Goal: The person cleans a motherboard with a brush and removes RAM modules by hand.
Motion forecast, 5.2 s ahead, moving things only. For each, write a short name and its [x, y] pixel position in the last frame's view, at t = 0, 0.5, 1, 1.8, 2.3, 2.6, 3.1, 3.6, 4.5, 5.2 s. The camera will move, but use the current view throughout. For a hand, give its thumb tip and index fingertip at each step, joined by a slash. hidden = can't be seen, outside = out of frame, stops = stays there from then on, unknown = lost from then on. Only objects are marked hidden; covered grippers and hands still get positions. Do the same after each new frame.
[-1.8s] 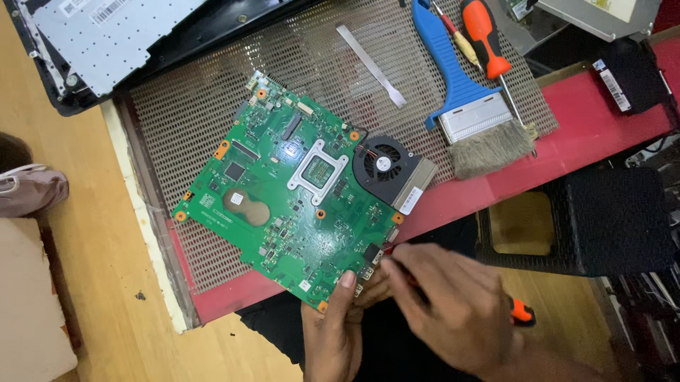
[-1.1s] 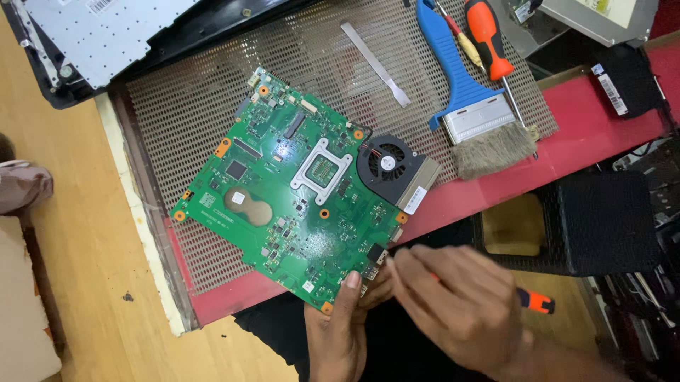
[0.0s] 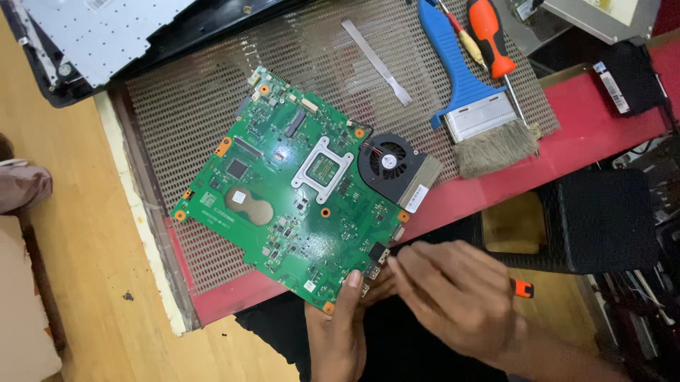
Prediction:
orange and black utility knife: [459, 275] [470, 277] [477, 271] [474, 274] [471, 277] [475, 273] [467, 278] stops
left hand: [356, 274]/[348, 244] [355, 273]/[329, 239] [357, 274]/[355, 245] [358, 272]/[364, 248] [358, 273]/[341, 241] [356, 275]/[342, 246] [357, 272]/[336, 240] [356, 272]/[332, 243] [355, 273]/[340, 241] [355, 273]/[336, 247]
right hand: [391, 267]/[401, 260] [397, 270]/[405, 260] [394, 257]/[398, 247] [397, 254]/[401, 246] [393, 259]/[402, 256] [399, 252]/[405, 246] [391, 263]/[395, 260] [391, 266]/[399, 263] [389, 276]/[390, 260] [394, 268]/[396, 260]

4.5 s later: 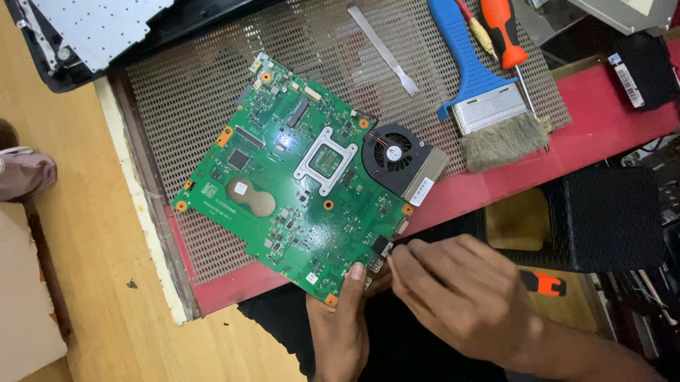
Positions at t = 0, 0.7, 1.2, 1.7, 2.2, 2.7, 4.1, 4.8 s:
green laptop motherboard with fan: [307, 187] [306, 186] [307, 186] [306, 186] [307, 187] [307, 187] [317, 176] [325, 175]
orange and black utility knife: [476, 271] [474, 272] [474, 279] [471, 267] [478, 257] [480, 254] [451, 256] [395, 315]
left hand: [358, 266]/[343, 234] [357, 266]/[338, 240] [358, 265]/[341, 236] [358, 266]/[347, 239] [360, 264]/[352, 236] [359, 265]/[343, 236] [400, 261]/[382, 246] [390, 255]/[390, 223]
right hand: [392, 270]/[394, 254] [397, 262]/[399, 254] [394, 272]/[392, 260] [396, 251]/[404, 250] [400, 247]/[406, 243] [399, 245]/[403, 240] [430, 247]/[426, 258] [387, 314]/[385, 324]

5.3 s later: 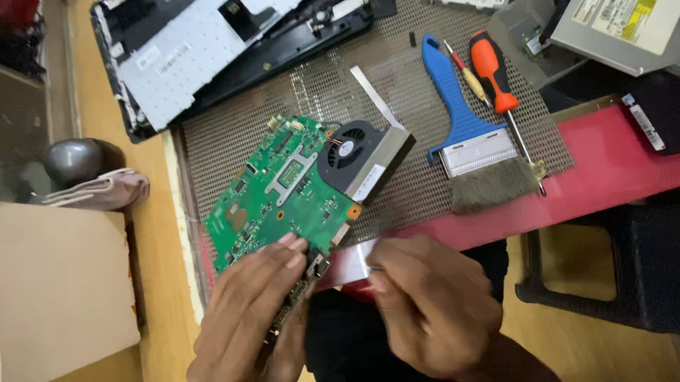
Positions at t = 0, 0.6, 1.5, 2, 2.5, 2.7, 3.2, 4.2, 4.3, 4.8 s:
green laptop motherboard with fan: [282, 210] [273, 198] [273, 206] [270, 211] [302, 216] [316, 214] [328, 212] stops
orange and black utility knife: [420, 292] [406, 295] [387, 299] [407, 307] [441, 326] [440, 321] [456, 317] [442, 317] [441, 322] [426, 325]
left hand: [313, 290]/[306, 258] [313, 266]/[304, 247] [309, 267]/[303, 252] [313, 274]/[304, 257] [347, 285]/[358, 266] [362, 291]/[373, 265] [372, 284]/[382, 260] [351, 286]/[369, 241] [353, 285]/[368, 239] [342, 284]/[369, 239]
right hand: [377, 271]/[373, 261] [344, 254]/[345, 252] [346, 272]/[346, 265] [369, 280]/[366, 275] [398, 304]/[389, 290] [401, 300]/[393, 290] [399, 289]/[397, 290] [393, 297]/[395, 306] [392, 297]/[395, 307] [391, 302]/[391, 302]

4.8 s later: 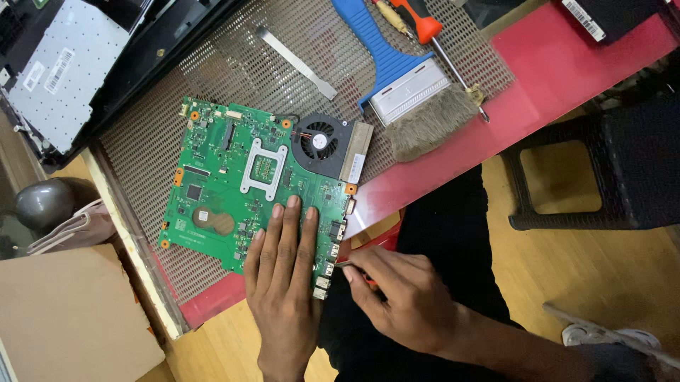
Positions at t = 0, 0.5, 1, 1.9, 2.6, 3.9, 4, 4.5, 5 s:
green laptop motherboard with fan: [257, 195] [257, 195] [255, 196] [256, 195] [255, 198] [235, 201] stops
orange and black utility knife: [387, 286] [389, 277] [379, 273] [381, 268] [405, 258] [394, 236] [421, 235] [509, 42] [491, 76]
left hand: [295, 267]/[311, 214] [295, 272]/[312, 212] [298, 271]/[310, 213] [304, 266]/[311, 214] [291, 274]/[312, 215] [304, 282]/[332, 239] [304, 276]/[330, 241] [293, 269]/[319, 235] [288, 277]/[317, 236]
right hand: [346, 273]/[348, 272] [345, 270]/[349, 272] [344, 268]/[348, 269] [342, 267]/[349, 269] [342, 252]/[344, 251] [366, 219]/[370, 217] [396, 199]/[398, 198] [451, 10]/outside [464, 36]/[460, 25]

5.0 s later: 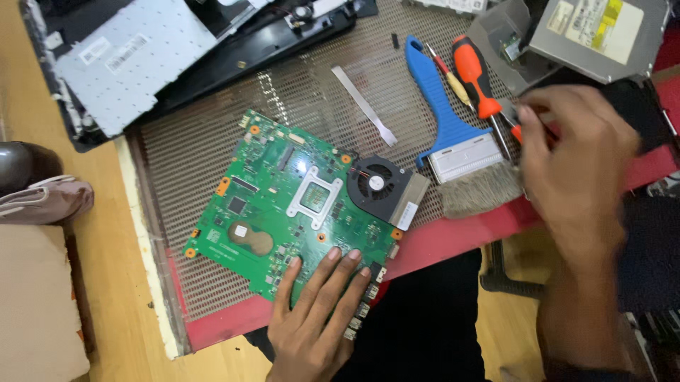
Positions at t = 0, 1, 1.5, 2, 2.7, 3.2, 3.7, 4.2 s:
green laptop motherboard with fan: [301, 221] [293, 226] [295, 229] [303, 231] [300, 226] [296, 220] [295, 221] [276, 232]
blue-handled paintbrush: [454, 129] [440, 115] [540, 241] [452, 356] [413, 365] [472, 381] [532, 261] [268, 235]
left hand: [337, 307]/[366, 269] [325, 310]/[362, 273] [331, 312]/[351, 263] [353, 316]/[355, 259] [323, 291]/[319, 255] [349, 293]/[328, 245] [278, 358]/[280, 349] [336, 345]/[261, 283]
right hand: [523, 118]/[522, 109] [423, 111]/[461, 104] [488, 219]/[488, 186] [447, 325]/[434, 298] [400, 305]/[418, 312] [434, 360]/[404, 333] [478, 246]/[526, 189] [222, 256]/[200, 218]

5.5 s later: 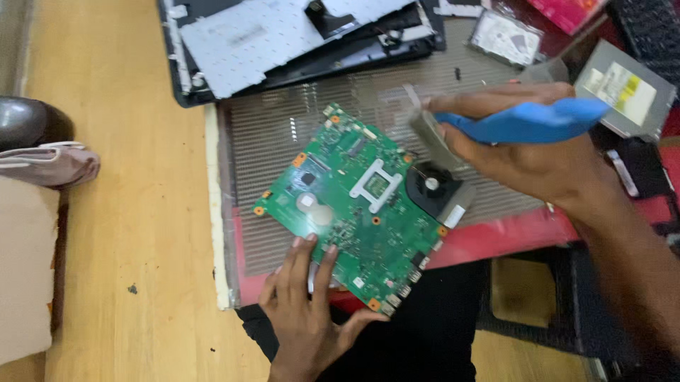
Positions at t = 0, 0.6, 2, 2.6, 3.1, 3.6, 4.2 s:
green laptop motherboard with fan: [356, 207] [359, 210] [451, 155] [341, 182] [336, 185] [343, 188] [343, 190]
blue-handled paintbrush: [494, 127] [537, 164] [498, 165] stops
left hand: [389, 319]/[332, 254] [390, 317]/[334, 254] [485, 130]/[483, 114] [274, 216]/[257, 259] [271, 200]/[259, 245] [274, 193]/[261, 224] [321, 263]/[295, 209]
right hand: [432, 170]/[424, 150] [490, 184]/[472, 182] [460, 173]/[459, 147] [419, 164]/[426, 126] [402, 158]/[418, 133] [407, 167]/[413, 142] [413, 225]/[406, 215]

